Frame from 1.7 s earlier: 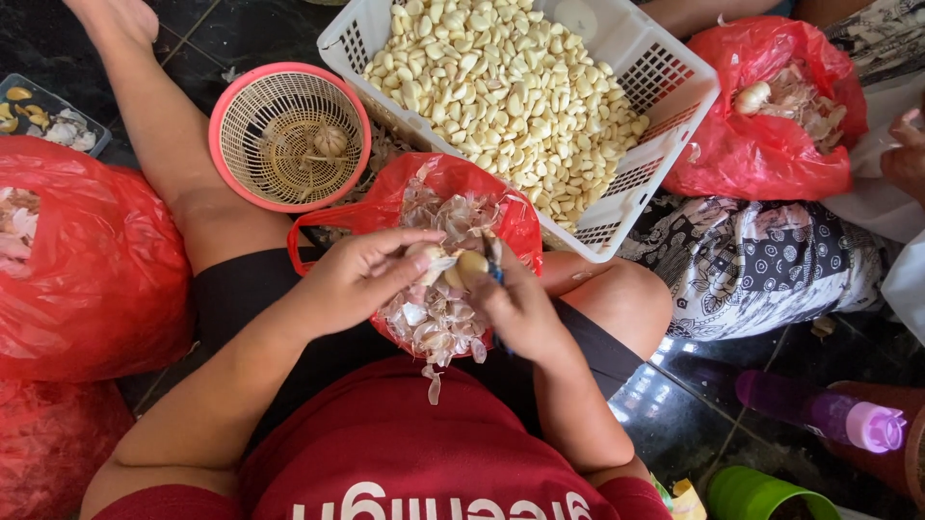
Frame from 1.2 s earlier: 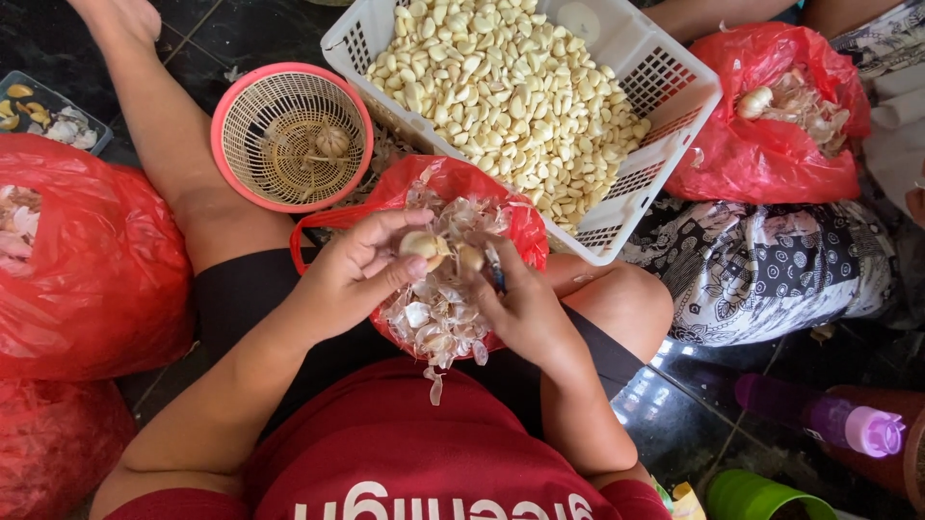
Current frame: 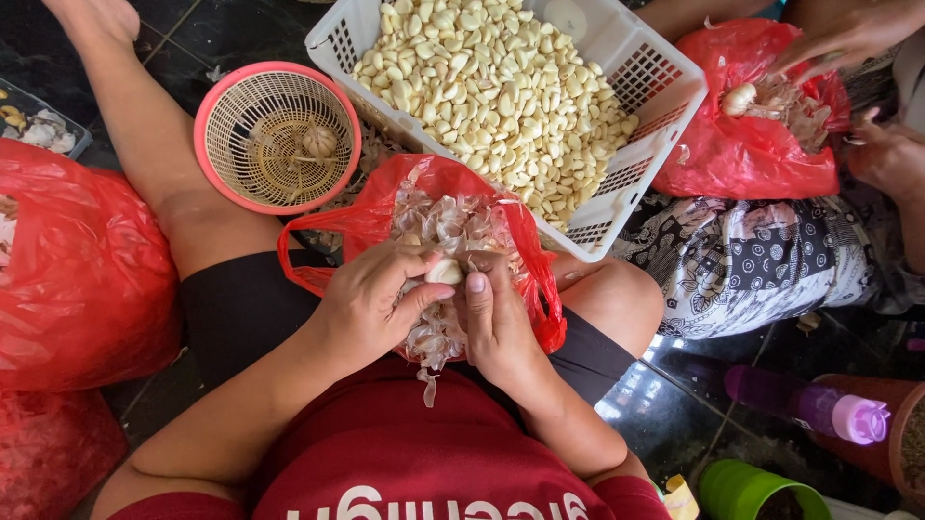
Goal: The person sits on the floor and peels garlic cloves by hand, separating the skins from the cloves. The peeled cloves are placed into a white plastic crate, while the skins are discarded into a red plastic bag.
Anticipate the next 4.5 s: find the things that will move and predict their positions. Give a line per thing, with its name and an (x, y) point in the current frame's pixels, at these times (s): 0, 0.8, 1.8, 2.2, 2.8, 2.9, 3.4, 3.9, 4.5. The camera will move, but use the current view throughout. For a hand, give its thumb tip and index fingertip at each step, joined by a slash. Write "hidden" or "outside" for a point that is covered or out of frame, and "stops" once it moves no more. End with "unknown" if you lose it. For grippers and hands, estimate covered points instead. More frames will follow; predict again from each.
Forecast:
blue-handled utility knife: (468, 274) (474, 260) (475, 264) (472, 264) (465, 266) (469, 268) (491, 275) (513, 283) (518, 285)
garlic clove: (444, 272) (449, 265) (452, 260) (450, 261) (449, 260) (441, 262) (446, 260) (443, 226) hidden
left hand: (447, 285)/(432, 266) (446, 264)/(454, 254) (450, 277)/(449, 254) (447, 271)/(448, 261) (441, 260)/(443, 261) (444, 256)/(444, 235) (454, 278)/(456, 253) (438, 249)/(457, 230) (426, 293)/(431, 264)
right hand: (482, 278)/(453, 267) (472, 267)/(459, 268) (492, 275)/(458, 254) (485, 273)/(459, 263) (484, 263)/(454, 263) (486, 270)/(473, 252) (474, 274)/(461, 262) (539, 246)/(515, 248) (537, 252)/(507, 253)

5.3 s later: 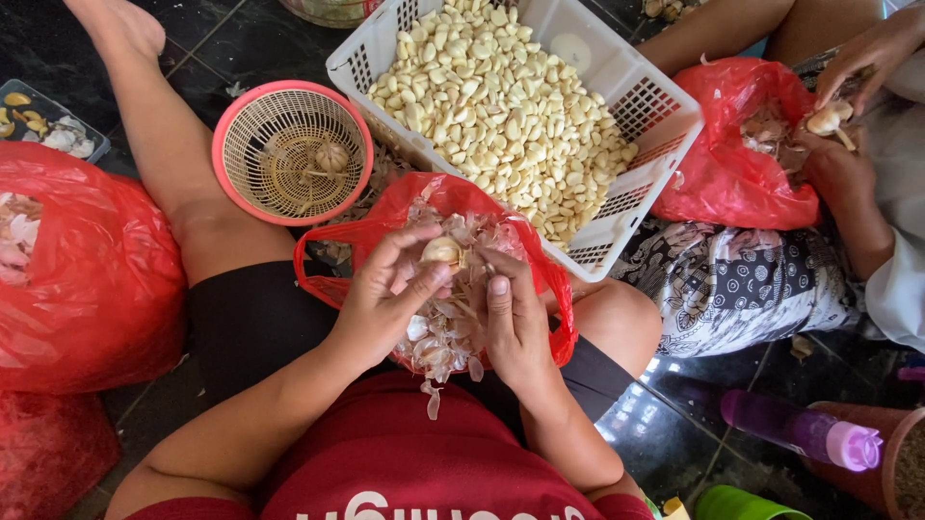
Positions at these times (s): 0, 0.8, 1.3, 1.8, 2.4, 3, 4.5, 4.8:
small garlic clove cluster: (441, 254) (478, 285) (455, 275) (445, 262) (448, 270) (446, 280) (458, 288) (445, 270)
left hand: (446, 273)/(444, 234) (486, 298)/(466, 283) (460, 286)/(452, 276) (451, 275)/(445, 270) (449, 278)/(447, 274) (445, 281)/(444, 272) (457, 301)/(478, 266) (443, 287)/(456, 239)
right hand: (502, 279)/(477, 257) (521, 296)/(499, 272) (495, 271)/(470, 265) (485, 276)/(469, 246) (499, 278)/(462, 270) (486, 295)/(462, 257) (517, 258)/(497, 253) (506, 273)/(498, 234)

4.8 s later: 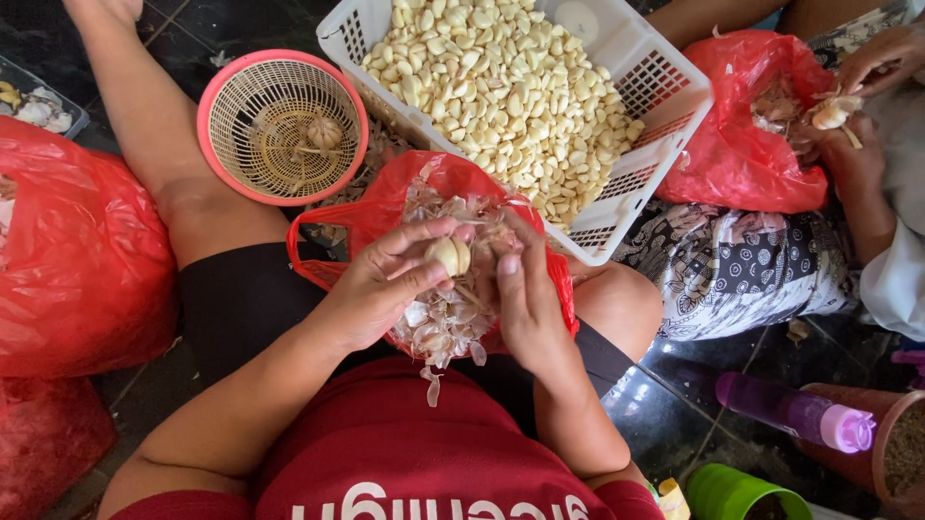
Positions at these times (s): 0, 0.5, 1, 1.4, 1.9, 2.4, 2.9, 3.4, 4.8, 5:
small garlic clove cluster: (448, 256) (446, 249) (448, 254) (447, 249) (434, 253) (441, 260) (443, 250) (440, 255) (417, 263) (417, 282)
left hand: (446, 274)/(459, 223) (448, 269)/(445, 215) (451, 289)/(457, 227) (455, 274)/(447, 203) (435, 280)/(427, 205) (442, 285)/(437, 219) (442, 272)/(442, 231) (451, 279)/(452, 227) (441, 291)/(453, 239) (441, 269)/(453, 249)
right hand: (512, 259)/(504, 217) (475, 271)/(456, 224) (475, 273)/(460, 228) (473, 269)/(455, 229) (483, 258)/(472, 222) (486, 251)/(470, 227) (470, 279)/(455, 242) (466, 283)/(457, 249) (488, 252)/(468, 256) (491, 263)/(455, 261)

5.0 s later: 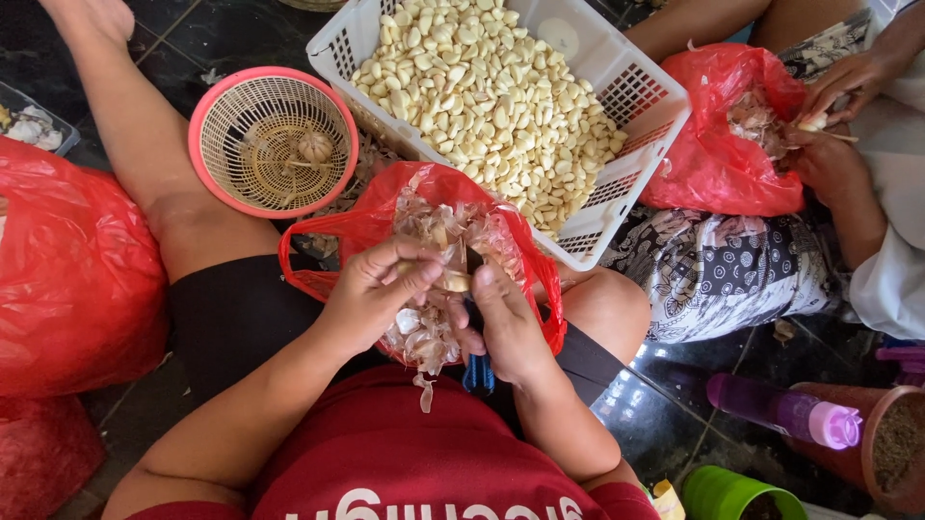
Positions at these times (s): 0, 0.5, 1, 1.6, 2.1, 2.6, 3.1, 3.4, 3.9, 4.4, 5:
blue-handled utility knife: (477, 321) (479, 296) (468, 298) hidden hidden hidden hidden hidden hidden hidden hidden
small garlic clove cluster: (410, 290) (412, 337) stops
slender garlic clove: (454, 280) (443, 274) (438, 269) (443, 284) (436, 270) (439, 270) (428, 260) stops
left hand: (433, 275)/(445, 255) (433, 256)/(435, 267) (428, 273)/(435, 266) (425, 279)/(435, 273) (430, 282)/(447, 252) (435, 294)/(447, 258) (437, 281)/(429, 242) (438, 295)/(436, 251) (442, 288)/(439, 256) (422, 280)/(432, 239) (437, 274)/(445, 260)
right hand: (482, 268)/(447, 267) (456, 291)/(456, 275) (490, 289)/(453, 267) (477, 284)/(455, 278) (454, 286)/(441, 266) (488, 258)/(472, 245) (472, 288)/(462, 252) (450, 284)/(443, 258) (455, 280)/(448, 263) (476, 274)/(461, 267) (466, 268)/(453, 257)

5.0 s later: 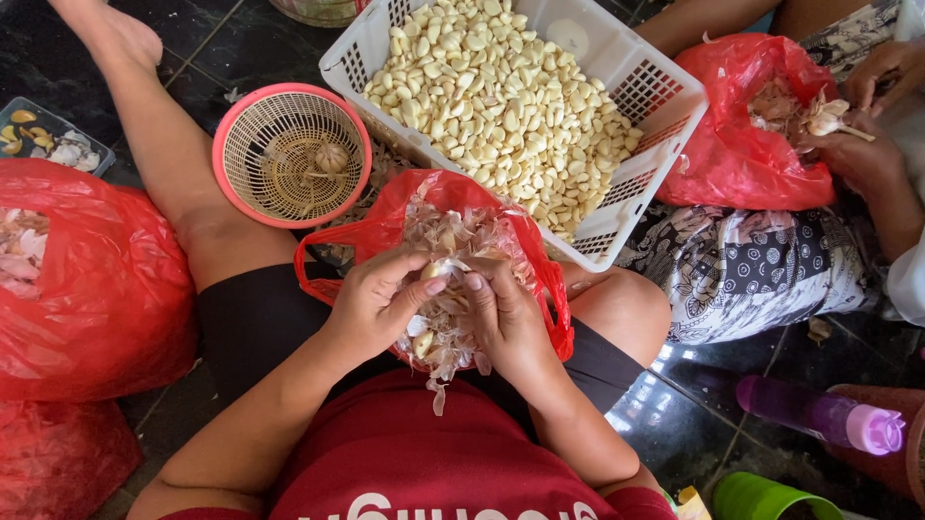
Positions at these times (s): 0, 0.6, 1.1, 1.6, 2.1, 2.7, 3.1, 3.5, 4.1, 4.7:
blue-handled utility knife: hidden hidden (518, 262) (518, 265) (520, 275) (504, 298) (588, 268) (622, 260) (663, 250) (575, 203)
small garlic clove cluster: (423, 344) (423, 344) (423, 344) (423, 336) (423, 340) (450, 278) (529, 184) hidden hidden hidden
slender garlic clove: (437, 269) (415, 264) (432, 274) (404, 299) (376, 323) (398, 298) (412, 281) (422, 275) hidden hidden
left hand: (441, 278)/(450, 265) (415, 272)/(438, 256) (427, 274)/(443, 234) (432, 350)/(410, 338) (424, 355)/(412, 329) (447, 266)/(448, 274) (403, 239)/(427, 253) (383, 253)/(428, 221) (417, 287)/(406, 275) (422, 252)/(412, 231)
right hand: (470, 271)/(458, 261) (499, 277)/(489, 266) (484, 256)/(498, 262) (481, 265)/(508, 212) (479, 274)/(489, 254) (443, 305)/(460, 256) (546, 251)/(653, 205) (421, 296)/(431, 268) (653, 196)/(670, 173) (509, 178)/(504, 173)

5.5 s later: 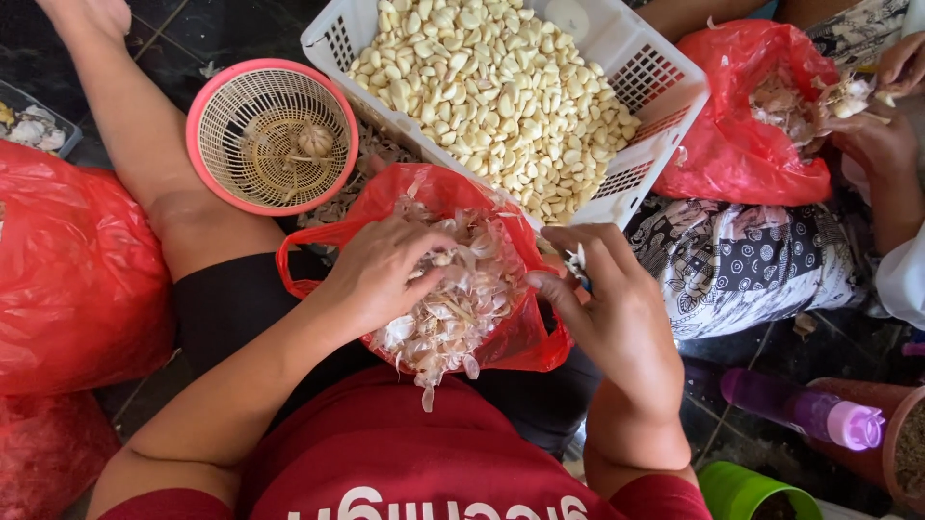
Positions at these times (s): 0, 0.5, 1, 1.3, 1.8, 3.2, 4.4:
blue-handled utility knife: (577, 272) (492, 305) (496, 302) (499, 300) (500, 291) (503, 286) (514, 308)
plump garlic clove: (425, 262) (443, 273) (448, 265) (451, 270) (454, 281) (446, 284) (483, 280)
left hand: (441, 272)/(448, 250) (431, 254)/(450, 245) (447, 270)/(458, 255) (450, 287)/(465, 265) (436, 276)/(436, 290) (440, 269)/(440, 274) (431, 289)/(439, 247)
right hand: (523, 278)/(545, 235) (444, 285)/(455, 275) (508, 302)/(480, 252) (488, 309)/(480, 252) (463, 278)/(456, 274) (463, 276)/(458, 258) (483, 291)/(486, 258)

